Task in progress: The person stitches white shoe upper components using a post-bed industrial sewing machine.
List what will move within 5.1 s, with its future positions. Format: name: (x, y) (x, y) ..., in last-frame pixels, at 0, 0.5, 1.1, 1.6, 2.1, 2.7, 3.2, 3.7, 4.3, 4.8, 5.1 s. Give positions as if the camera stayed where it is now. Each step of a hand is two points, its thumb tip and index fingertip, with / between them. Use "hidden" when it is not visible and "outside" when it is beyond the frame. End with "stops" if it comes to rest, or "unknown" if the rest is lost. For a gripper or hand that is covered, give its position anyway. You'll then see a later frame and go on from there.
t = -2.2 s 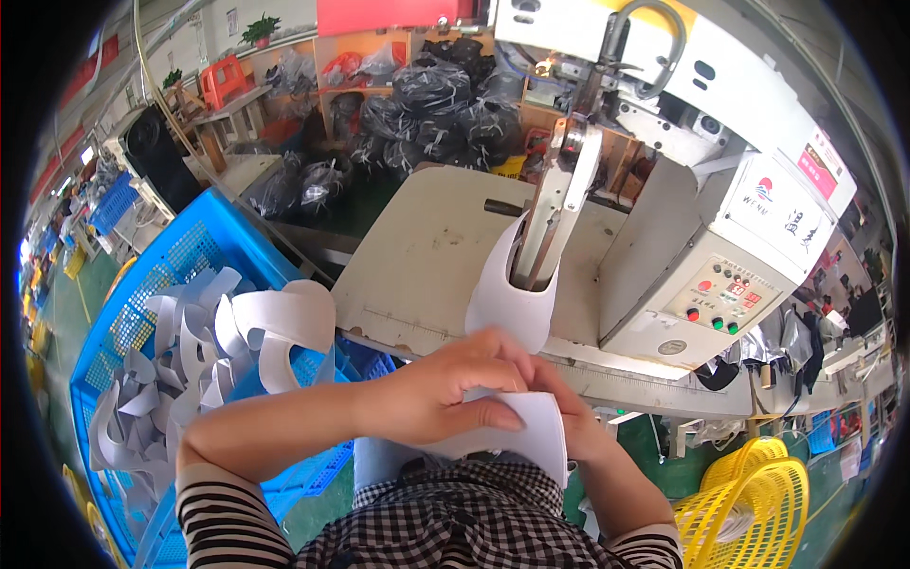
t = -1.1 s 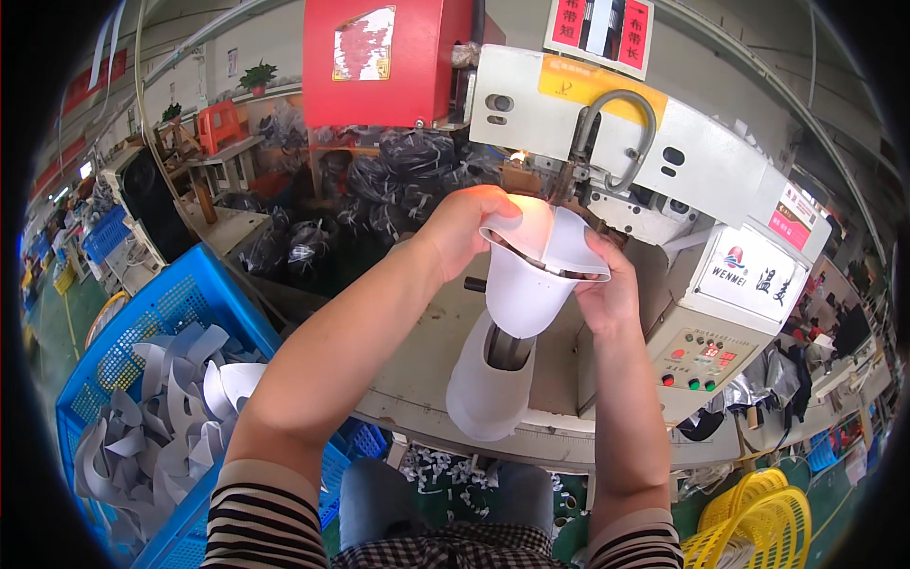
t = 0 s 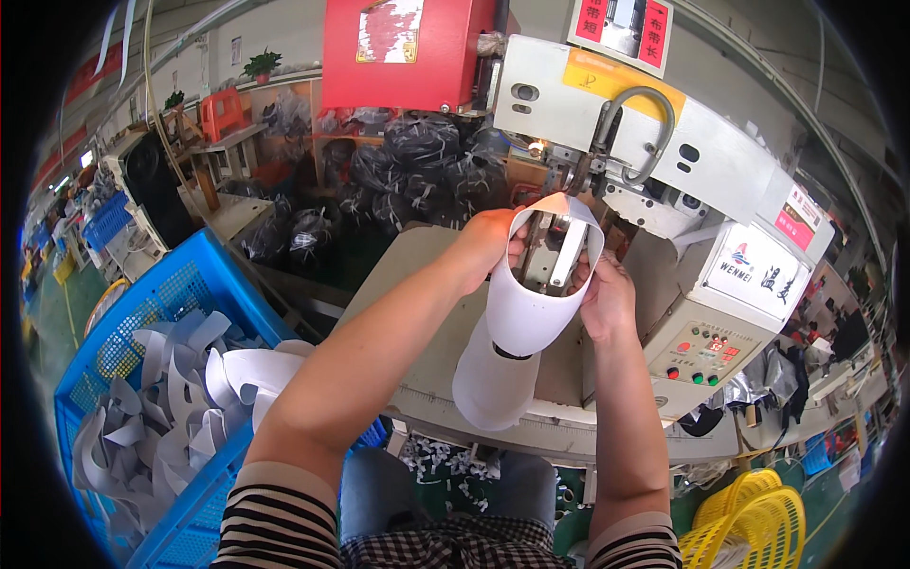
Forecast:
white shoe upper: (533, 303) (528, 317) (499, 357) (511, 363) (491, 360) (486, 380) stops
white shoe upper: (284, 385) (284, 385) (284, 385) (284, 385) (284, 385) (279, 436) (304, 451) (293, 417) (462, 421) (524, 389) (533, 312)
left hand: (524, 205)/(520, 235) (514, 225)/(520, 250) (493, 285)/(495, 304) (505, 295)/(495, 305) (483, 378)/(462, 356) (313, 402)/(314, 380) (315, 425)/(309, 388) (273, 373)/(274, 371) (440, 434)/(424, 385) (534, 360)/(538, 355) (548, 250)/(540, 252)
right hand: (593, 248)/(585, 251) (581, 258)/(563, 264) (558, 319)/(548, 324) (555, 328)/(550, 320) (512, 384)/(547, 351) (337, 481)/(328, 470) (375, 484)/(377, 474) (381, 506)/(375, 504) (516, 415)/(513, 406) (602, 399)/(589, 378) (602, 291)/(589, 285)

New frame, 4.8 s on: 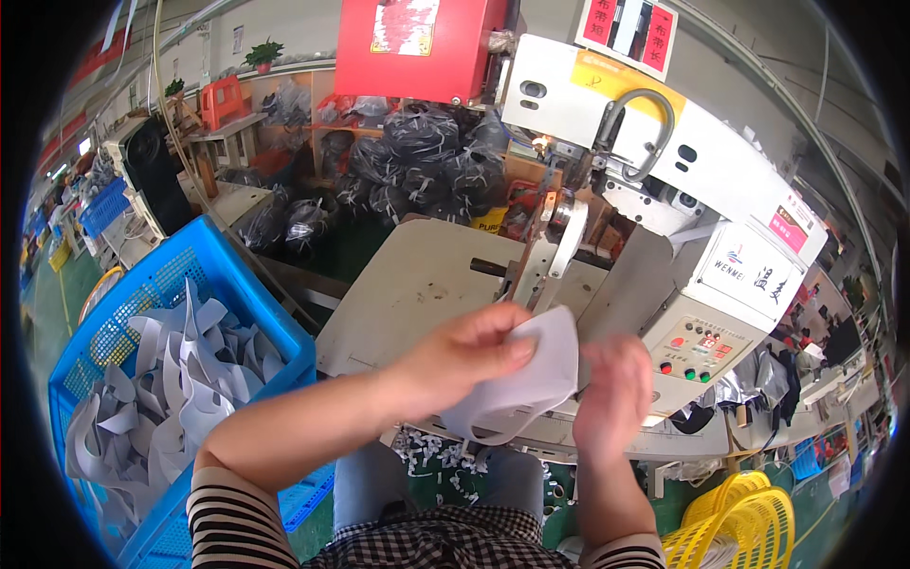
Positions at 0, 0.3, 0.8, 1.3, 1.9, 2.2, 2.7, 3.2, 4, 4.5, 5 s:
white shoe upper: (526, 373) (534, 300) (545, 263) (542, 283) (543, 290) (537, 304) (513, 359) (497, 372) (473, 368) stops
bunch of white shoe uppers: hidden hidden hidden hidden hidden hidden hidden hidden (196, 387) (183, 365) (261, 299)
left hand: (535, 346)/(538, 343) (550, 241)/(542, 243) (539, 190)/(538, 192) (524, 189)/(538, 213) (521, 204)/(528, 231) (520, 214)/(528, 235) (492, 278)/(500, 294) (475, 331)/(458, 312) (208, 361)/(189, 339) (161, 339)/(158, 293) (213, 407)/(210, 375)
right hand: (600, 387)/(587, 367) (601, 283)/(588, 277) (603, 214)/(596, 222) (596, 231)/(587, 238) (596, 247)/(588, 254) (598, 249)/(575, 255) (568, 303)/(549, 312) (538, 350)/(549, 338) (315, 410)/(304, 409) (204, 392)/(202, 305) (284, 299)/(298, 243)

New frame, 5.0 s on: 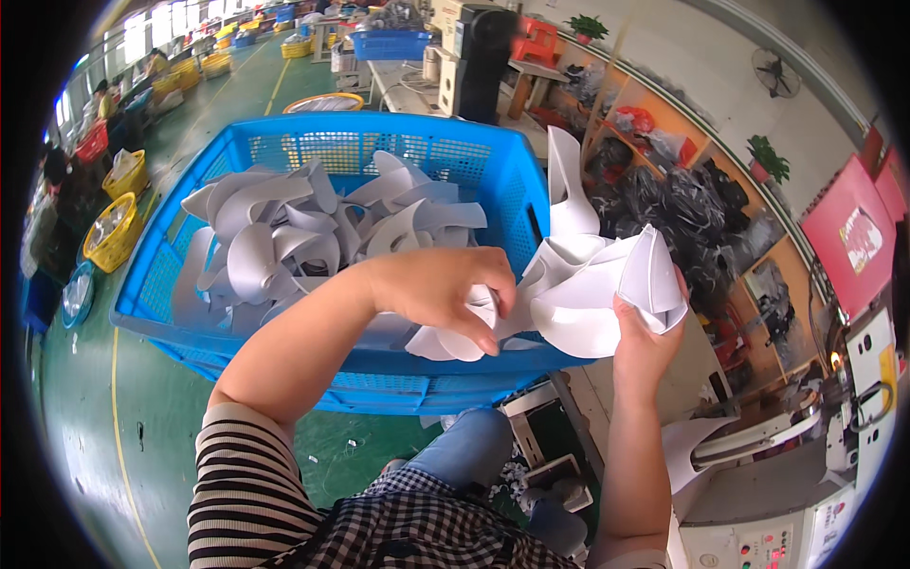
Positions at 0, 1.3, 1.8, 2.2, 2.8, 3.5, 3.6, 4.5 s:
white shoe upper: hidden (574, 392) (540, 428) (521, 435) (444, 434) (380, 470) (357, 472) (524, 458)
bunch of white shoe uppers: (597, 277) (656, 366) (648, 381) (631, 373) (629, 376) (629, 379) (625, 374) (637, 406)
left hand: (493, 332)/(502, 296) (559, 480)/(581, 474) (568, 392)/(597, 374) (490, 453)/(493, 448) (367, 449)/(358, 433) (313, 421)/(312, 450) (282, 416)/(284, 448) (535, 397)/(540, 443)
right hand: (622, 299)/(667, 269) (621, 403)/(667, 376) (572, 413)/(626, 386) (553, 425)/(575, 397) (562, 422)/(580, 400) (570, 426)/(571, 406) (568, 428)/(569, 407) (526, 480)/(542, 446)

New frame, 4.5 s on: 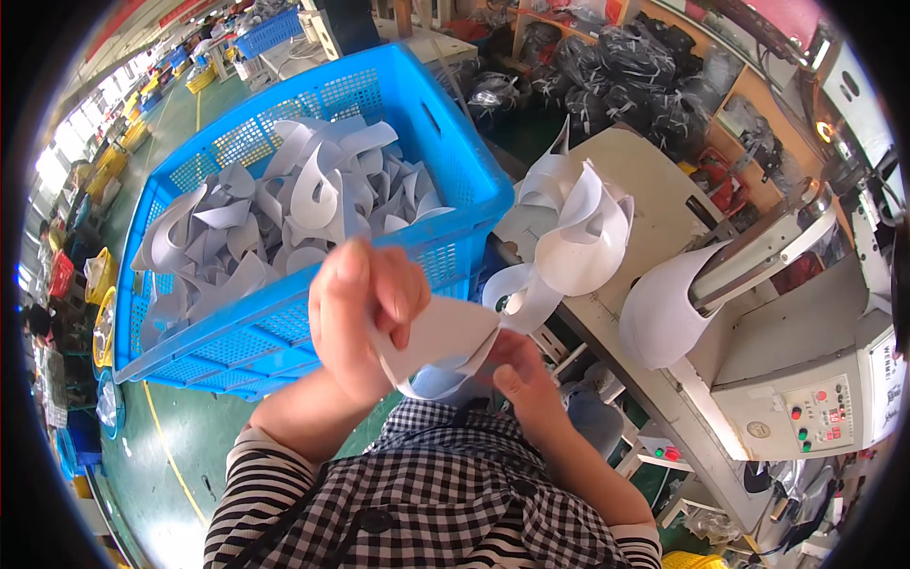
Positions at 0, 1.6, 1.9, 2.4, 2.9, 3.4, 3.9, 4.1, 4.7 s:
white shoe upper: (441, 341) (791, 237) (780, 233) (761, 261) (755, 266) (748, 278) (683, 304) (667, 318) (673, 318)
white shoe upper: hidden (699, 218) (699, 225) (656, 242) (649, 264) (632, 295) (591, 314) (581, 331) (697, 304)
left hand: (341, 251)/(391, 308) (792, 158)/(781, 157) (782, 152)/(776, 160) (757, 162)/(746, 198) (749, 189)/(742, 212) (744, 188)/(739, 218) (686, 228)/(680, 245) (682, 248)/(665, 255) (728, 179)/(730, 214)
right hand: (484, 371)/(500, 330) (826, 237)/(818, 226) (823, 231)/(809, 212) (815, 250)/(802, 248) (800, 257)/(790, 253) (803, 256)/(782, 246) (747, 291)/(726, 292) (720, 302)/(712, 311) (682, 312)/(690, 277)

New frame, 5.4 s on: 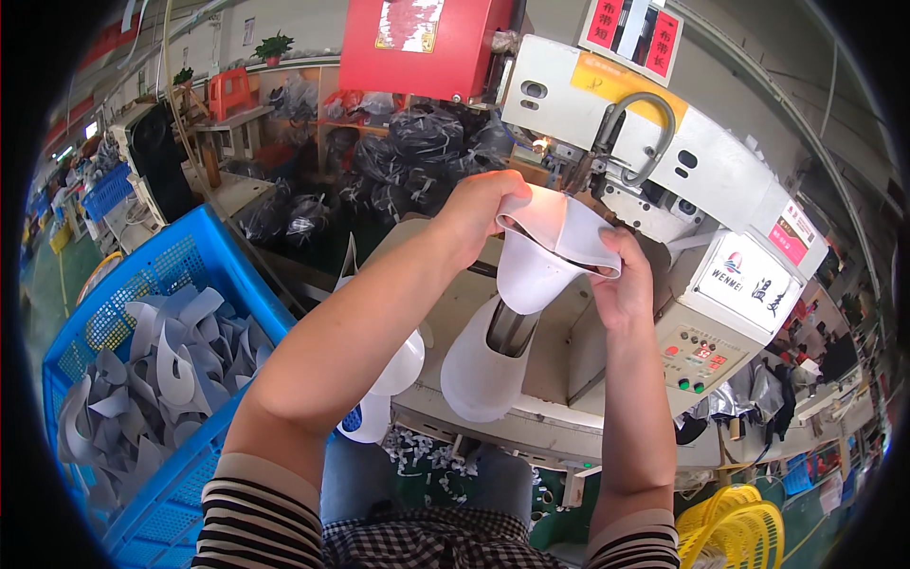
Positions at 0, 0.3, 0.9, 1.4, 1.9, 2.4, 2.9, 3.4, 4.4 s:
white shoe upper: (547, 253) (544, 253) (535, 294) (532, 300) (526, 306) (494, 356) (479, 369) stops
white shoe upper: hidden hidden hidden hidden hidden hidden hidden (407, 328) (282, 237)
bunch of white shoe uppers: (395, 358) (395, 358) (395, 358) (395, 358) (395, 358) (395, 358) (395, 358) (395, 358) (404, 333)
left hand: (525, 185)/(521, 193) (527, 184)/(531, 191) (514, 211)/(529, 230) (516, 217)/(523, 234) (497, 233)/(505, 249) (484, 286)/(471, 294) (381, 258)/(362, 244) (397, 297)/(410, 297) (308, 211)/(306, 208)
right hand: (609, 230)/(614, 239) (607, 226)/(608, 232) (595, 256)/(583, 264) (596, 256)/(576, 256) (580, 268)/(556, 275) (547, 312)/(540, 324) (433, 386)/(438, 377) (417, 337)/(433, 324) (380, 371)/(384, 360)

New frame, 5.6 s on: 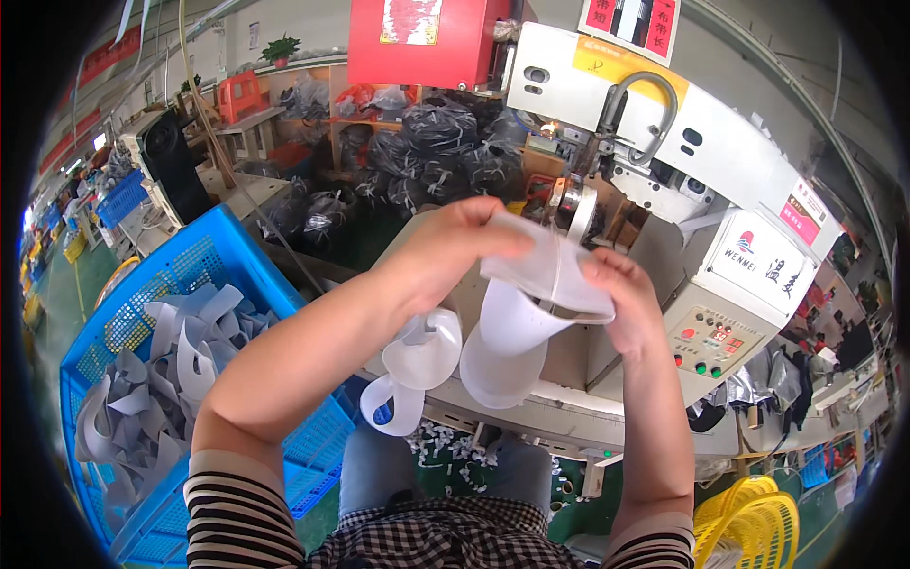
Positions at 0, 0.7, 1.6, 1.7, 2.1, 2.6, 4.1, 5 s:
white shoe upper: (537, 287) (553, 252) (547, 275) (548, 275) (548, 295) (521, 331) (474, 382) (474, 382)
bunch of white shoe uppers: (422, 346) (422, 346) (422, 346) (422, 346) (422, 346) (422, 346) (422, 306) (398, 342)
white shoe upper: (391, 405) (391, 405) (391, 405) (391, 405) (391, 405) (391, 405) (400, 407) (366, 404)
left hand: (533, 241)/(530, 240) (546, 179)/(554, 179) (536, 181)/(555, 203) (533, 184)/(551, 205) (524, 196)/(538, 214) (504, 251)/(500, 269) (391, 405)/(394, 403) (368, 431)/(353, 433)
right hand: (590, 266)/(584, 260) (613, 203)/(596, 194) (603, 230)/(595, 235) (603, 231)/(595, 235) (608, 233)/(587, 239) (577, 278)/(561, 285) (478, 319)/(485, 290) (422, 379)/(415, 339)

